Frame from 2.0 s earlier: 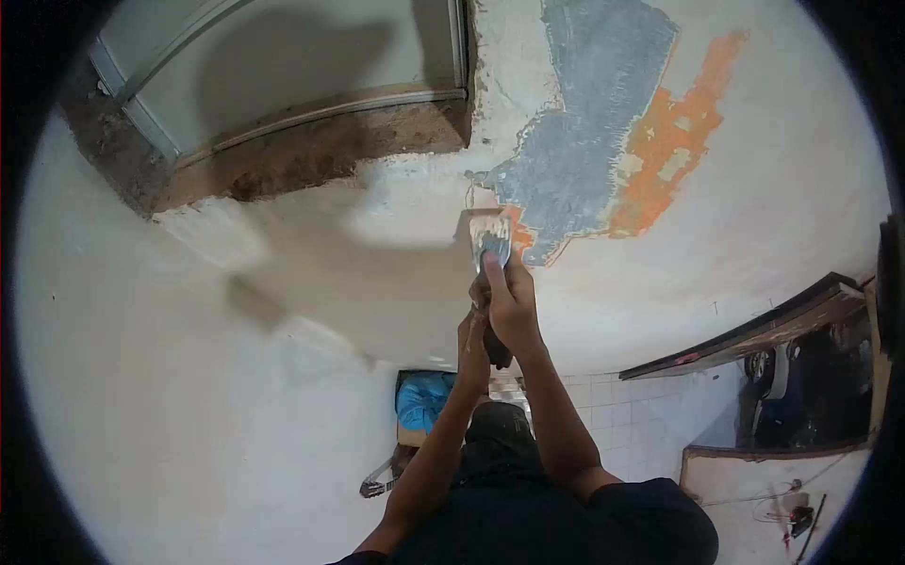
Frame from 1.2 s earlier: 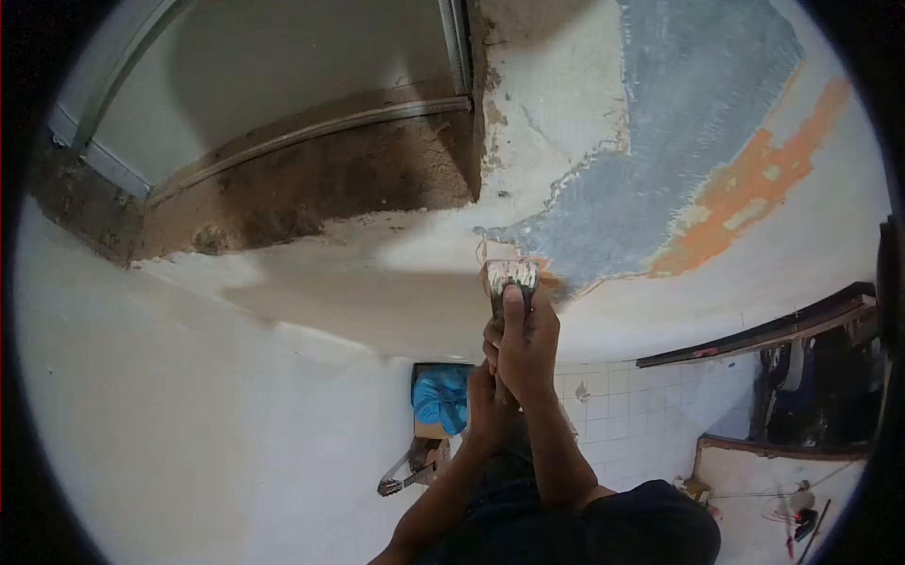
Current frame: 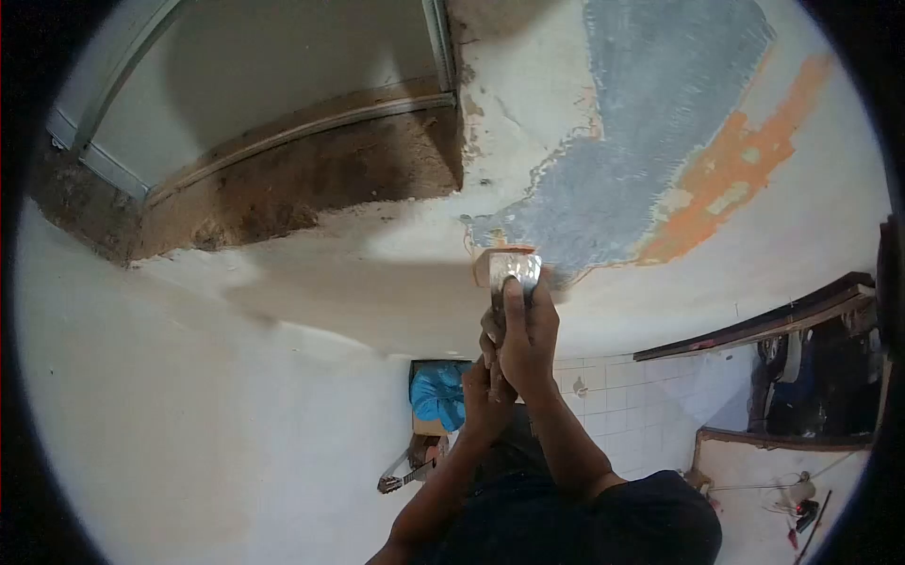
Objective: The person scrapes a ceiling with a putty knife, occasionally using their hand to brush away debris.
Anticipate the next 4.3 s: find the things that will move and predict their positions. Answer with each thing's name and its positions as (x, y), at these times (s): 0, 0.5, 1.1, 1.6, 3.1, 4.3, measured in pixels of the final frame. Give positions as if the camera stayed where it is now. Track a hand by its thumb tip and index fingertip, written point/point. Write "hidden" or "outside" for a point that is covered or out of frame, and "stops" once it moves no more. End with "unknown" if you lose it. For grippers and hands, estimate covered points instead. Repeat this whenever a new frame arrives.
metal putty knife with dark handle: (505, 309) (494, 290) (500, 290) (508, 303) (516, 286) (507, 320)
left hand: (505, 353)/(509, 365) (497, 335)/(501, 341) (507, 338)/(513, 339) (509, 338)/(521, 345) (518, 336)/(531, 333) (509, 350)/(510, 362)
right hand: (514, 280)/(500, 287) (495, 257)/(487, 263) (500, 260)/(492, 264) (510, 270)/(503, 270) (525, 254)/(513, 267) (517, 285)/(508, 294)

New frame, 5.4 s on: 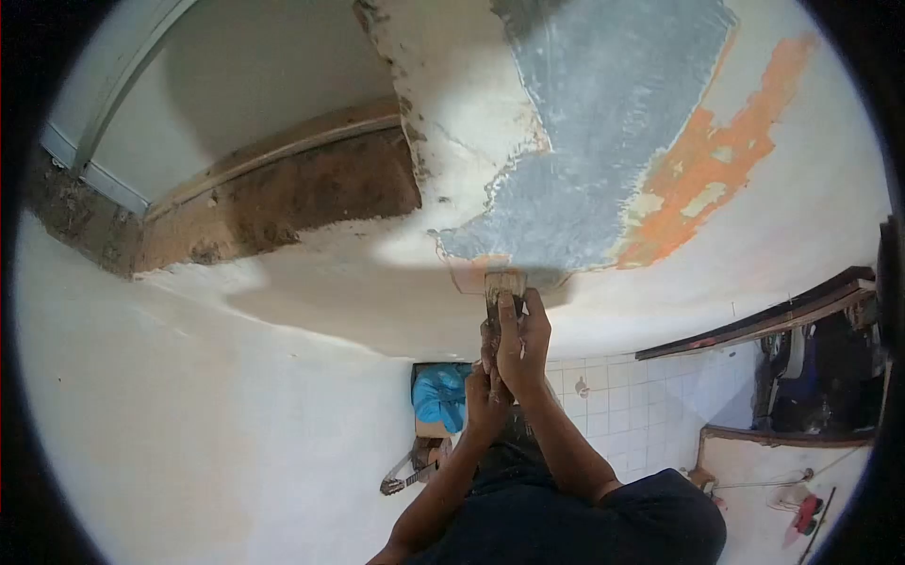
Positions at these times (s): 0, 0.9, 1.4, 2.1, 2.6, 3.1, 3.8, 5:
metal putty knife with dark handle: (498, 325) (488, 329) (467, 293) (455, 396) (484, 359) (478, 324) stops
left hand: (501, 363)/(506, 369) (492, 363)/(499, 368) (477, 338)/(477, 337) (448, 410)/(465, 414) (484, 387)/(487, 375) (485, 353)/(489, 361) stops
right hand: (507, 295)/(499, 304) (490, 301)/(483, 310) (469, 267)/(466, 268) (446, 392)/(457, 388) (490, 333)/(479, 343) (478, 298)/(469, 312) (475, 293)/(470, 300) (475, 289)/(471, 303)

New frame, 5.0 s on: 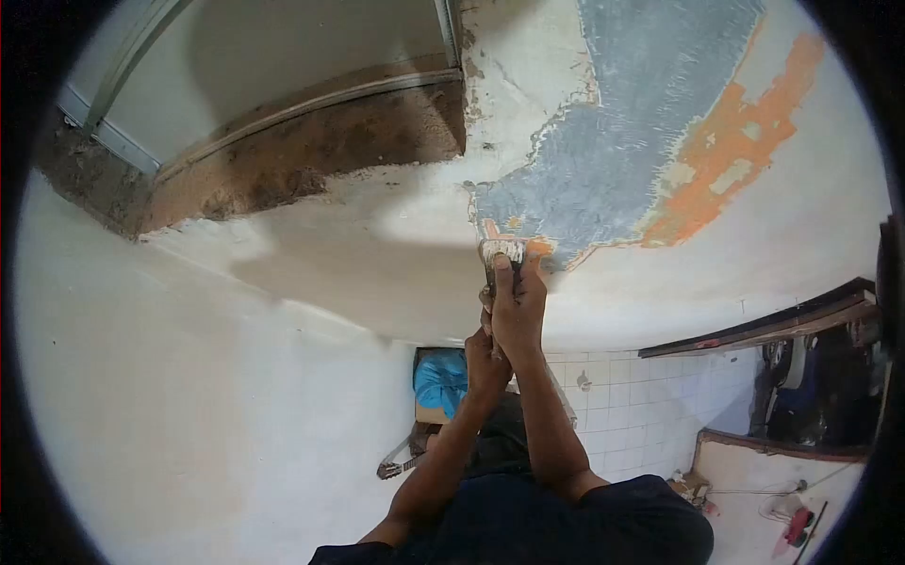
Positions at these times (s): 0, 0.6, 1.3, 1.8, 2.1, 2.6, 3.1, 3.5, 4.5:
metal putty knife with dark handle: (496, 297) (499, 311) (489, 288) (490, 295) (490, 298) (478, 280) (482, 277) (486, 287) (472, 281)
left hand: (506, 324)/(508, 329) (499, 333)/(490, 310) (492, 313)/(501, 318) (491, 321)/(499, 323) (496, 323)/(506, 328) (492, 312)/(493, 310) (494, 306)/(507, 313) (492, 308)/(502, 314) (479, 314)/(484, 304)
right hand: (500, 257)/(494, 272) (499, 272)/(497, 287) (487, 253)/(484, 260) (489, 253)/(488, 264) (485, 257)/(483, 269) (475, 241)/(474, 252) (476, 233)/(478, 237) (477, 241)/(479, 242) (465, 256)/(464, 273)

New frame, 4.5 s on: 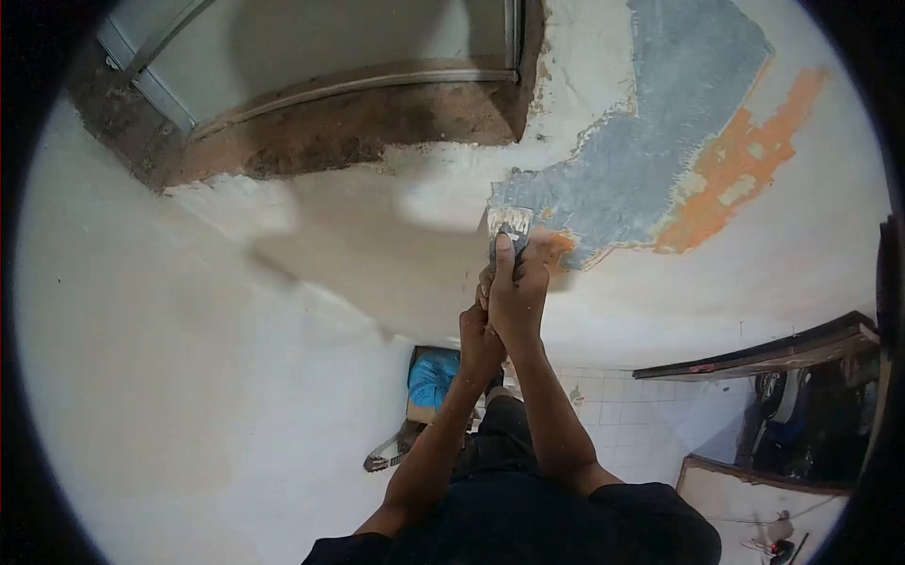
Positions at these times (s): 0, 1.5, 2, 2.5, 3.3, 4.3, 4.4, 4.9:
metal putty knife with dark handle: (501, 266) (500, 249) (498, 304) (358, 410) (521, 341) (542, 259) (535, 286) (527, 306)
left hand: (504, 297)/(508, 289) (500, 286)/(511, 305) (494, 327)/(508, 347) (352, 410)/(371, 429) (518, 368)/(531, 374) (537, 293)/(539, 303) (535, 316)/(530, 317) (523, 325)/(536, 341)
right hand: (498, 241)/(494, 257) (503, 218)/(492, 249) (493, 283)/(503, 290) (476, 338)/(448, 300) (524, 298)/(508, 305) (559, 226)/(542, 241) (549, 253)/(534, 267) (597, 273)/(575, 269)

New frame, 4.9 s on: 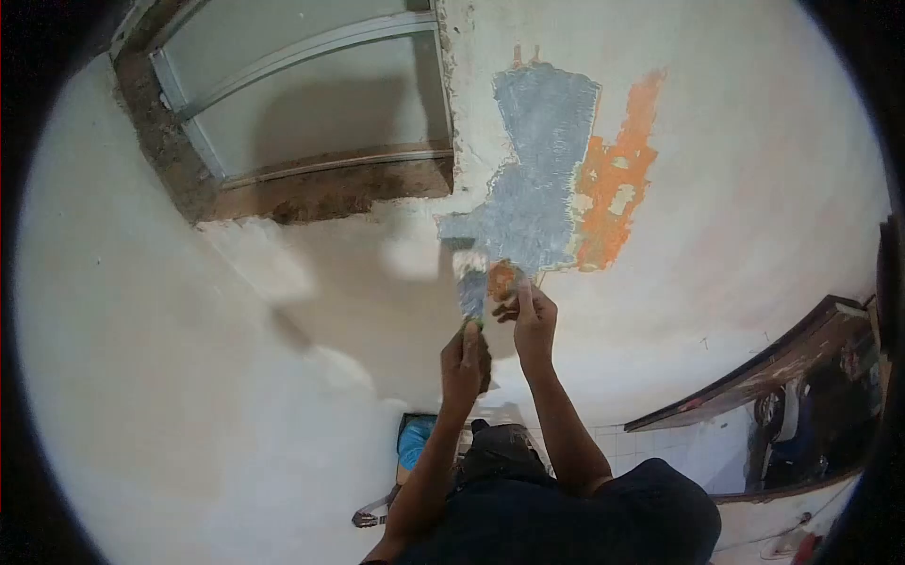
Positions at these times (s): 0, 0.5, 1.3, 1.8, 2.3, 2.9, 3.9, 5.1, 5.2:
metal putty knife with dark handle: (472, 314) (380, 421) (523, 256) (518, 227) (531, 228) (523, 214) (520, 209) (513, 238) (514, 237)
left hand: (470, 327)/(483, 342) (377, 428)/(396, 448) (522, 288)/(529, 284) (524, 266)/(532, 261) (533, 265)/(534, 256) (524, 251)/(526, 247) (528, 244)/(541, 259) (517, 260)/(536, 272) (514, 261)/(532, 271)
right hand: (521, 281)/(507, 283) (500, 255)/(526, 212) (535, 216)/(529, 230) (526, 188)/(520, 210) (540, 183)/(536, 204) (532, 179)/(523, 196) (528, 170)/(526, 188) (517, 186)/(511, 209) (518, 185)/(512, 205)

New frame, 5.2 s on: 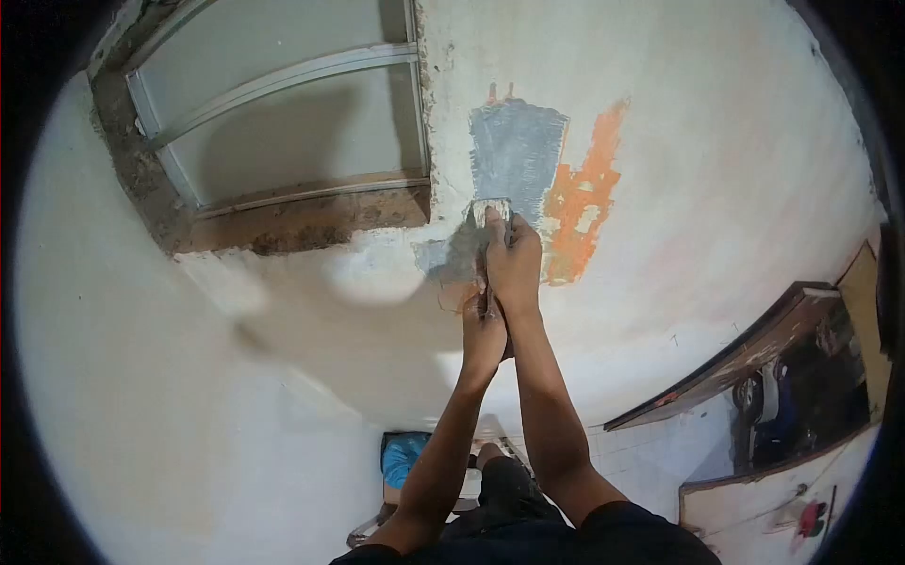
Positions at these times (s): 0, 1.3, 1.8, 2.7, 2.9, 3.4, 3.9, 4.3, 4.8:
metal putty knife with dark handle: (489, 261) (489, 230) (483, 189) (484, 238) (490, 223) (479, 211) (485, 177) (499, 300) (349, 500)
left hand: (491, 283)/(507, 291) (494, 248)/(504, 245) (486, 213)/(510, 228) (483, 256)/(501, 268) (493, 236)/(511, 265) (483, 229)/(499, 247) (491, 189)/(515, 222) (498, 304)/(514, 329) (347, 493)/(357, 512)
right hand: (492, 214)/(486, 231) (494, 178)/(491, 198) (488, 134)/(493, 158) (494, 185)/(490, 205) (496, 161)/(495, 184) (488, 150)/(486, 177) (491, 112)/(492, 145) (499, 259)/(498, 273) (473, 122)/(469, 63)

